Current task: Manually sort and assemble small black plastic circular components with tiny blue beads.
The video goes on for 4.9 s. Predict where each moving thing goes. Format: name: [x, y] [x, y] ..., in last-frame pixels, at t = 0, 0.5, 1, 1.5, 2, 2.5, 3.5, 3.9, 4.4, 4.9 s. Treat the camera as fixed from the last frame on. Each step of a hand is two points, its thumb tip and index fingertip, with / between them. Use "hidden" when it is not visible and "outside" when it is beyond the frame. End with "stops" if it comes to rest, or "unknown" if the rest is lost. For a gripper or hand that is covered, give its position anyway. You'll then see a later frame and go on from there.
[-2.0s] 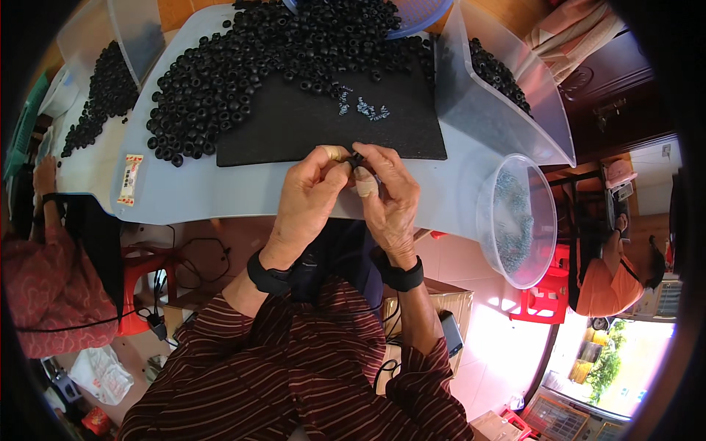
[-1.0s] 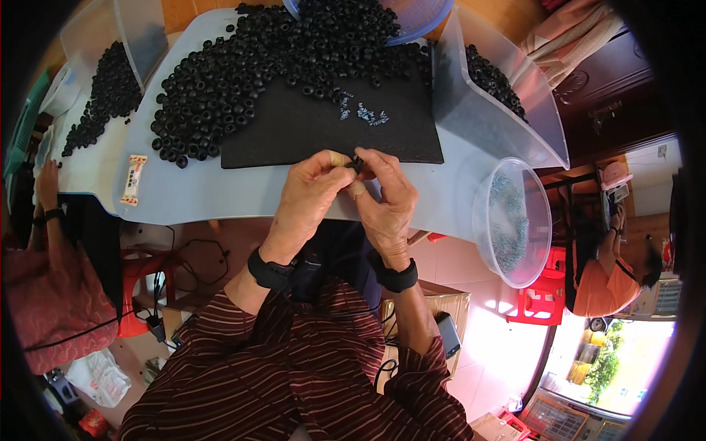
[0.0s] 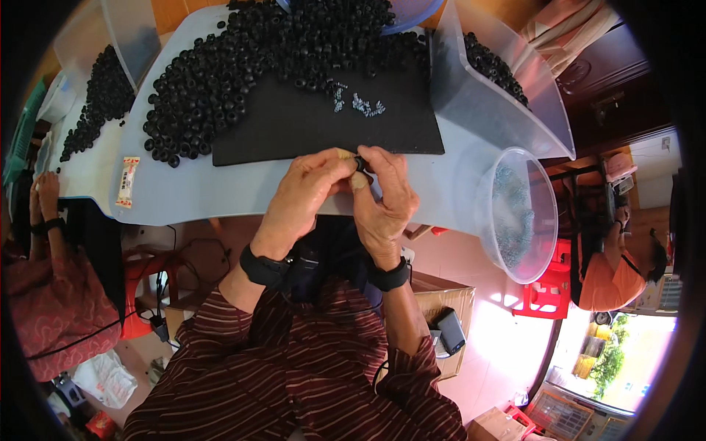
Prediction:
black plastic ring: [361, 163] [357, 159] [355, 169] [361, 168] [373, 162] [371, 164] [372, 167] [377, 165] stops
left hand: [348, 160]/[358, 166] [344, 155]/[357, 156] [349, 160]/[351, 142] [349, 162]/[348, 145] [398, 172]/[384, 144] [398, 168]/[386, 149] [366, 153]/[361, 176] [386, 163]/[381, 150] [384, 163]/[388, 149] [372, 152]/[374, 171]
right hand: [358, 175]/[363, 151] [358, 176]/[361, 151] [354, 182]/[359, 157] [357, 182]/[356, 155] [376, 170]/[369, 153] [376, 172]/[367, 153] [366, 176]/[370, 153] [376, 177]/[375, 158] [383, 171]/[382, 152] [369, 176]/[377, 149]

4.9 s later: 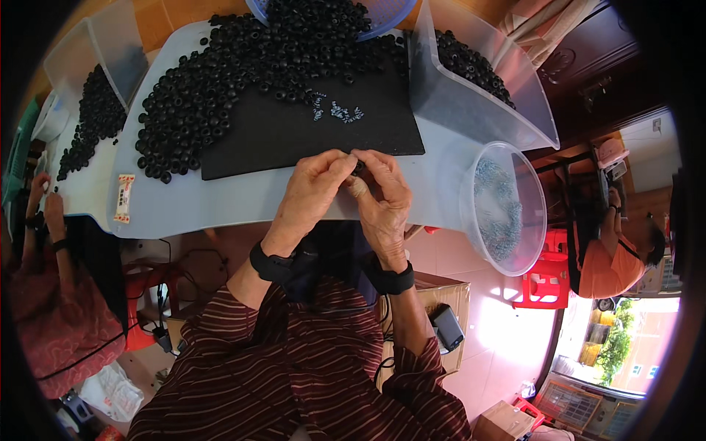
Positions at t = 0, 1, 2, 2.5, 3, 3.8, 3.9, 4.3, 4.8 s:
right hand: [351, 181]/[356, 154] [354, 180]/[357, 157] [350, 179]/[356, 153] [350, 176]/[358, 155] [362, 173]/[357, 153] [350, 180]/[360, 160] [354, 180]/[363, 162] [348, 181]/[359, 159] [357, 181]/[361, 160]

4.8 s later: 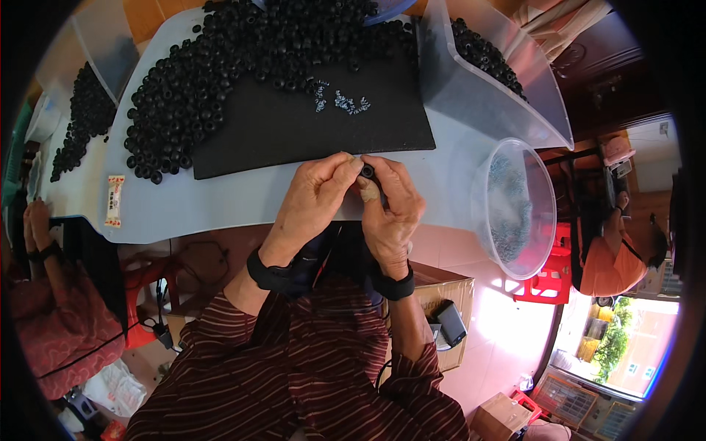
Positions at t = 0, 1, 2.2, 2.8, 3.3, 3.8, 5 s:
black plastic ring: hidden hidden [320, 128] [333, 154] stops
left hand: [360, 163]/[357, 183] [317, 147]/[328, 171] [312, 152]/[319, 142] [318, 152]/[330, 154] [335, 165]/[339, 152] [336, 169]/[340, 157] [328, 170]/[335, 156]
right hand: [363, 179]/[368, 157] [401, 81]/[395, 67] [329, 139]/[320, 116] [337, 169]/[339, 148] [346, 160]/[345, 152] [351, 109]/[345, 101] [353, 102]/[348, 91]

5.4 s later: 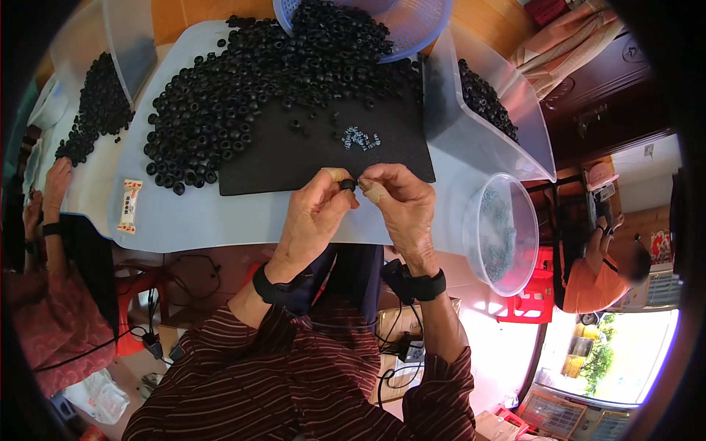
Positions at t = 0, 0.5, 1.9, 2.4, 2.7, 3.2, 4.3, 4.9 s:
left hand: [347, 193]/[350, 183] [342, 190]/[351, 180] [345, 193]/[354, 183] [345, 193]/[355, 188] [345, 192]/[357, 189] [345, 191]/[357, 191] [349, 196]/[357, 201] [350, 193]/[359, 197]
right hand: [367, 185]/[366, 173] [356, 183]/[352, 176] [369, 184]/[359, 170] [363, 186]/[354, 175] [363, 185]/[354, 176] [363, 184]/[356, 175] [357, 207]/[359, 181] [354, 204]/[358, 176]

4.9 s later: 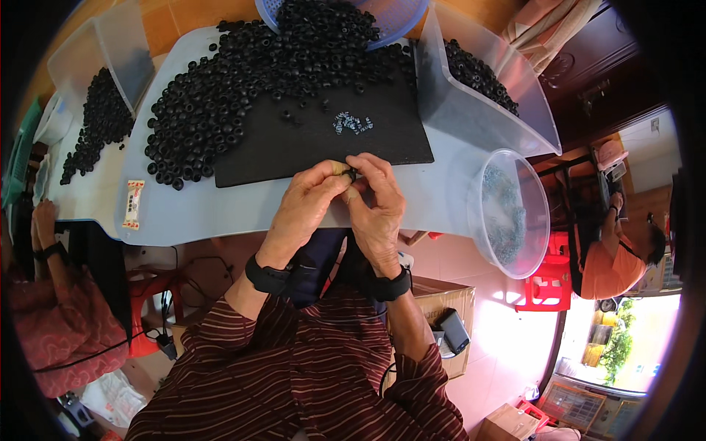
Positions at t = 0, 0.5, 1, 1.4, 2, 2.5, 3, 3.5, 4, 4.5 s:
right hand: [350, 188]/[351, 159] [353, 191]/[356, 163] [354, 181]/[356, 161] [361, 176]/[358, 165] [360, 178]/[354, 169] [357, 178]/[353, 160] [351, 192]/[355, 160] [352, 190]/[359, 166] [354, 190]/[362, 165] [359, 184]/[356, 169]

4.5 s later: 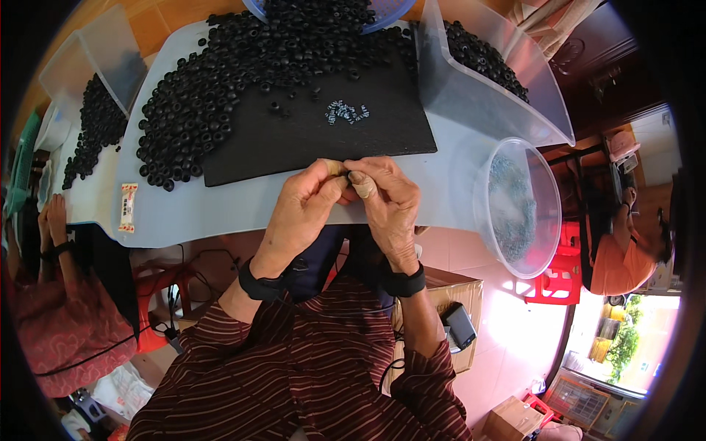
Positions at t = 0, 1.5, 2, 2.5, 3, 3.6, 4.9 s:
left hand: [341, 178]/[350, 175] [350, 185]/[355, 187] [348, 174]/[359, 174] [350, 182]/[359, 178] [349, 177]/[355, 179] [357, 180]/[357, 175] [348, 172]/[359, 176]
right hand: [354, 177]/[351, 162] [363, 178]/[359, 168] [358, 191]/[354, 161] [358, 191]/[360, 166] [360, 187]/[364, 163] [359, 186]/[363, 162] [350, 192]/[357, 163]

